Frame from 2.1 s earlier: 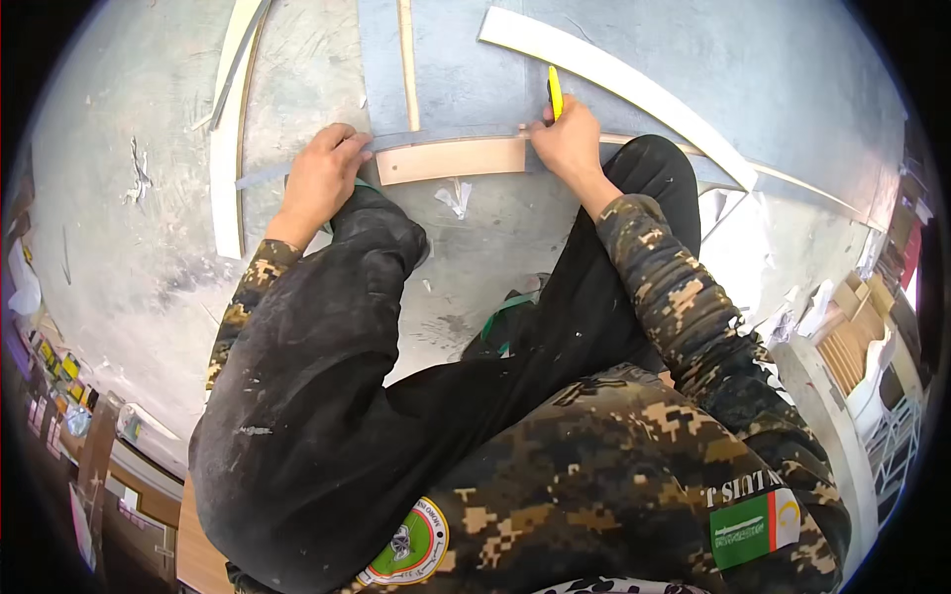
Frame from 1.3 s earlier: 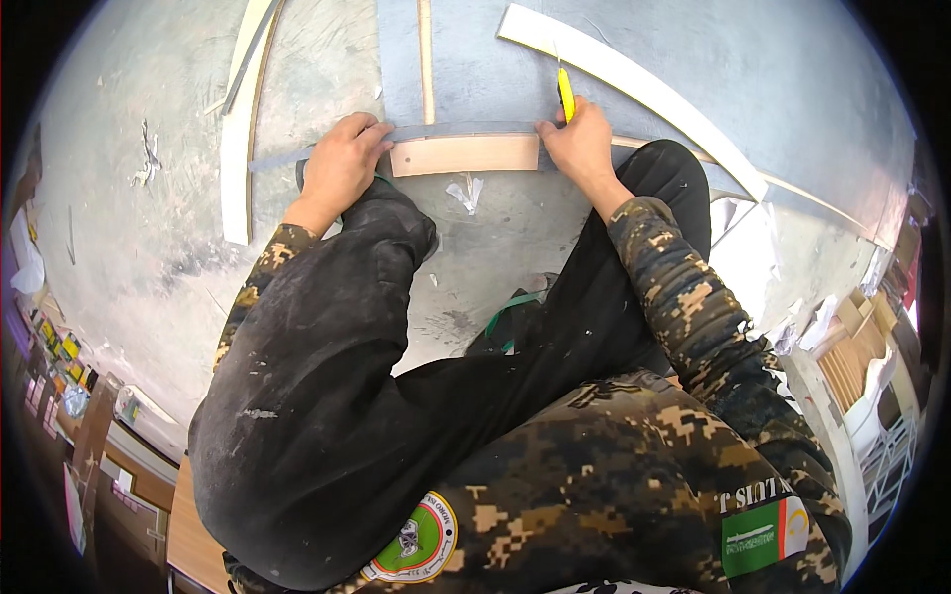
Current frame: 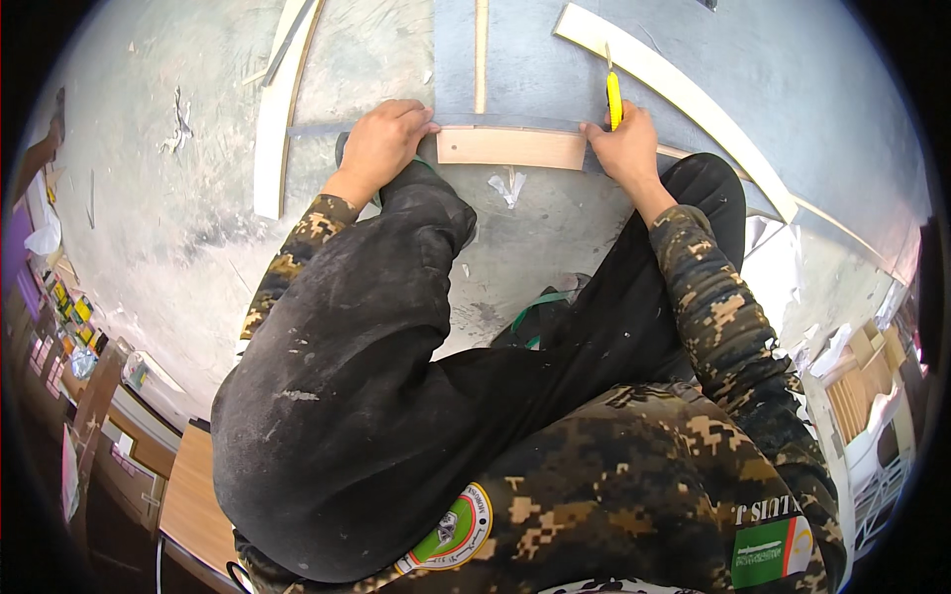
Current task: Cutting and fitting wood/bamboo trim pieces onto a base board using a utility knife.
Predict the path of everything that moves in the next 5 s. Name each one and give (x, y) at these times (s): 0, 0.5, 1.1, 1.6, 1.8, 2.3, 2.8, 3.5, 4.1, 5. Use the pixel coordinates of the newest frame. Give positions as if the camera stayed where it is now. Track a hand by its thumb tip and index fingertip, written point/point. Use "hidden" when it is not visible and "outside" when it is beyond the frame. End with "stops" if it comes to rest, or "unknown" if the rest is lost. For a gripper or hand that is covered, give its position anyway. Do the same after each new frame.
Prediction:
yellow utility knife: (614, 99) (614, 100) (603, 94) (597, 93) (614, 92) (597, 94) (605, 91) (494, 151) (486, 150) (486, 147)
left hand: (435, 128)/(428, 115) (458, 114)/(429, 112) (482, 117)/(430, 105) (480, 115)/(430, 101) (479, 115)/(430, 101) (472, 117)/(431, 104) (459, 105)/(432, 107) (466, 116)/(436, 109) stops
right hand: (583, 124)/(612, 123) (585, 126)/(614, 125) (567, 118)/(607, 117) (574, 114)/(605, 117) (579, 107)/(611, 111) (558, 117)/(603, 111) (568, 107)/(608, 106) (483, 157)/(495, 154) (476, 158)/(489, 161) (475, 160)/(491, 164)

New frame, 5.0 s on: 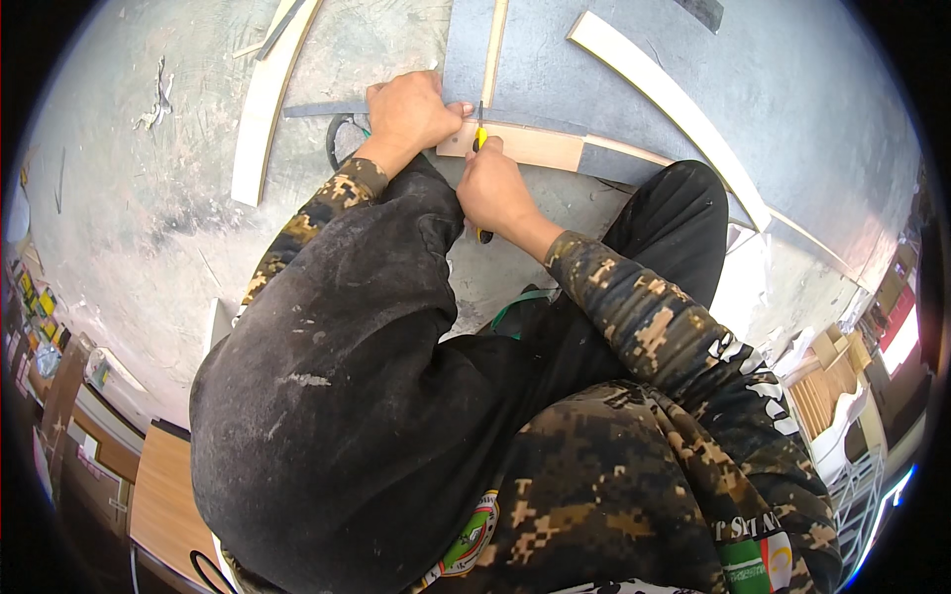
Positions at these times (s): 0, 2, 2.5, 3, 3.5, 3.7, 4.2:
yellow utility knife: (480, 143) (560, 87) (610, 98) (519, 126) (492, 132) stops
narrow gray laminate strip: (324, 108) (342, 115) stops
left hand: (465, 108)/(431, 103) (456, 168)/(454, 131) (593, 179)/(563, 117) (476, 333)/(435, 299) (552, 207)/(496, 162) (584, 152)/(524, 104) (595, 151)/(525, 103)
right hand: (469, 154)/(483, 159) (530, 98)/(567, 93) (604, 68)/(588, 79) (505, 145)/(509, 124) (490, 158)/(493, 126) (502, 160)/(508, 125) (550, 158)/(525, 101)

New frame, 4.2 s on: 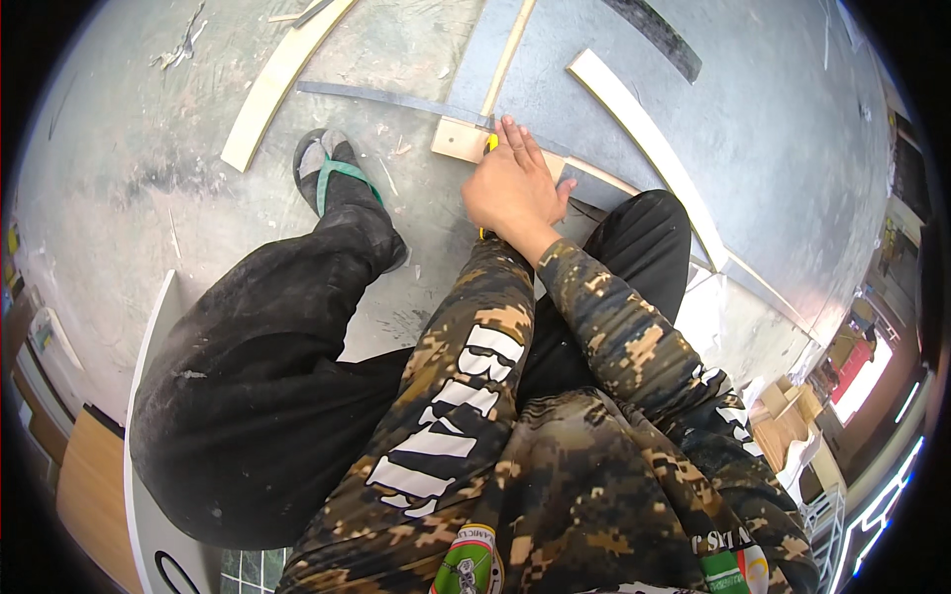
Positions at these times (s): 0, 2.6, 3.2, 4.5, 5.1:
yellow utility knife: (490, 146) (483, 150) (481, 150) (470, 150) (478, 148)
right hand: (537, 169)/(521, 119) (493, 176)/(495, 131) (480, 177)/(497, 129) (476, 187)/(497, 131) (477, 184)/(498, 132)

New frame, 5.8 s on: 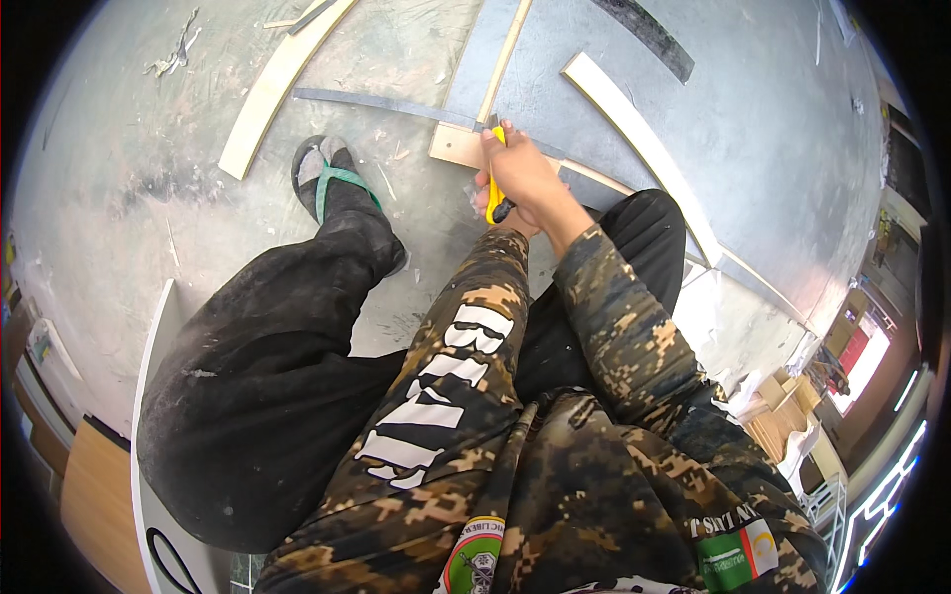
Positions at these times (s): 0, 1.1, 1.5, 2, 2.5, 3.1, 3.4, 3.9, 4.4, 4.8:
yellow utility knife: (496, 166) (504, 113) (512, 117) (594, 103) (606, 90) (479, 123) (540, 141) (451, 213) (432, 213) (441, 204)
right hand: (490, 140)/(494, 150) (516, 99)/(536, 103) (519, 102)/(543, 111) (504, 126)/(521, 113) (493, 129)/(519, 110) (439, 125)/(484, 130) (497, 129)/(512, 136) (429, 169)/(434, 166) (400, 182)/(404, 195) (410, 157)/(415, 175)

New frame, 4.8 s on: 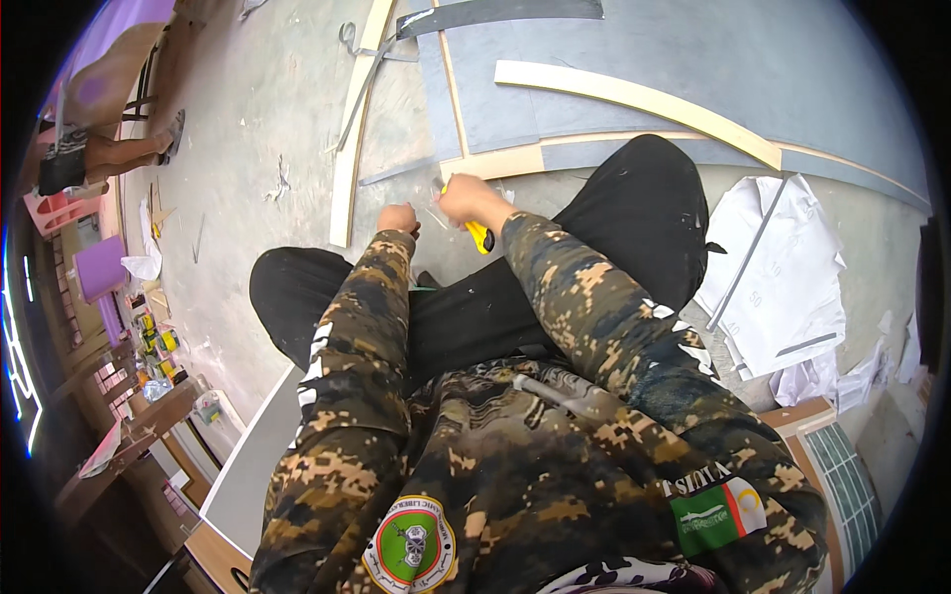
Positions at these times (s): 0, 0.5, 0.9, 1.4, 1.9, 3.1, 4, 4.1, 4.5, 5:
yellow utility knife: (474, 227) (469, 164) (466, 161) (465, 160) (459, 163) (463, 167) (480, 155) (488, 145) (515, 101) (515, 87)
narrow gray laminate strip: (392, 171) (392, 171) (437, 159) hidden hidden hidden (378, 174) (377, 170) (401, 115) (400, 140)
left hand: (403, 199)/(406, 213) (398, 178)/(397, 178) (455, 152)/(456, 148) (476, 147)/(475, 147) (469, 159)/(468, 156) (465, 160)/(465, 158) (471, 157)/(433, 130) (470, 152)/(431, 124) (413, 82)/(415, 64) (456, 106)/(474, 65)
right hand: (432, 204)/(444, 214) (470, 176)/(474, 170) (469, 187)/(480, 175) (466, 187)/(478, 175) (455, 186)/(469, 178) (459, 194)/(475, 182) (476, 182)/(503, 184) (478, 171)/(510, 174) (484, 126)/(513, 123) (472, 94)/(504, 93)

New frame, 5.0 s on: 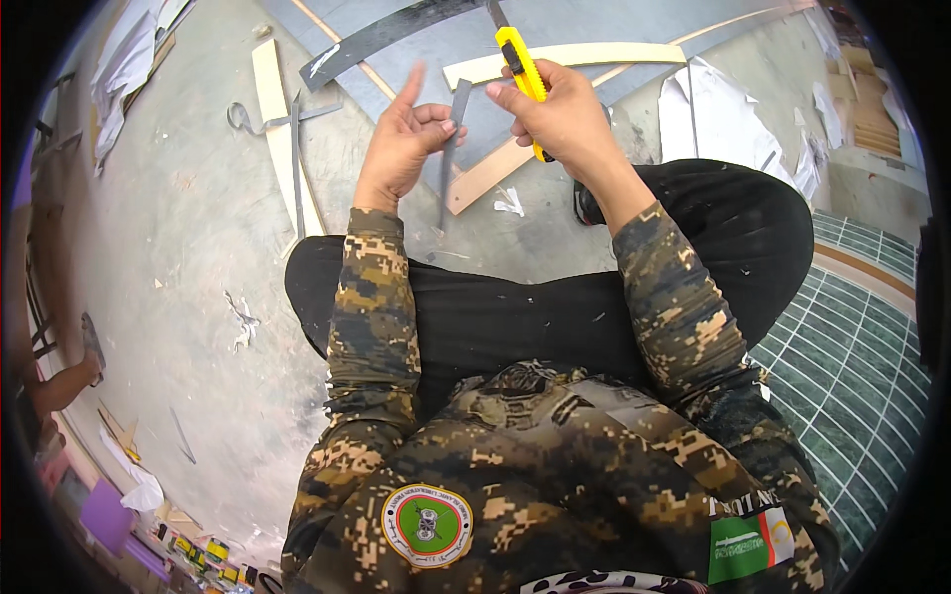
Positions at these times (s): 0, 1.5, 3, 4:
yellow utility knife: (522, 71) (697, 102) (716, 129) (702, 141)
narrow gray laminate strip: (450, 148) (371, 173) hidden hidden
wide dark laminate strip: (383, 31) (383, 31) (383, 31) (417, 15)
left hand: (444, 122)/(435, 83) (452, 163)/(428, 139) (276, 143)/(270, 116) (304, 73)/(307, 67)
right hand: (490, 88)/(505, 83) (680, 134)/(678, 92) (715, 154)/(722, 121) (703, 166)/(713, 129)

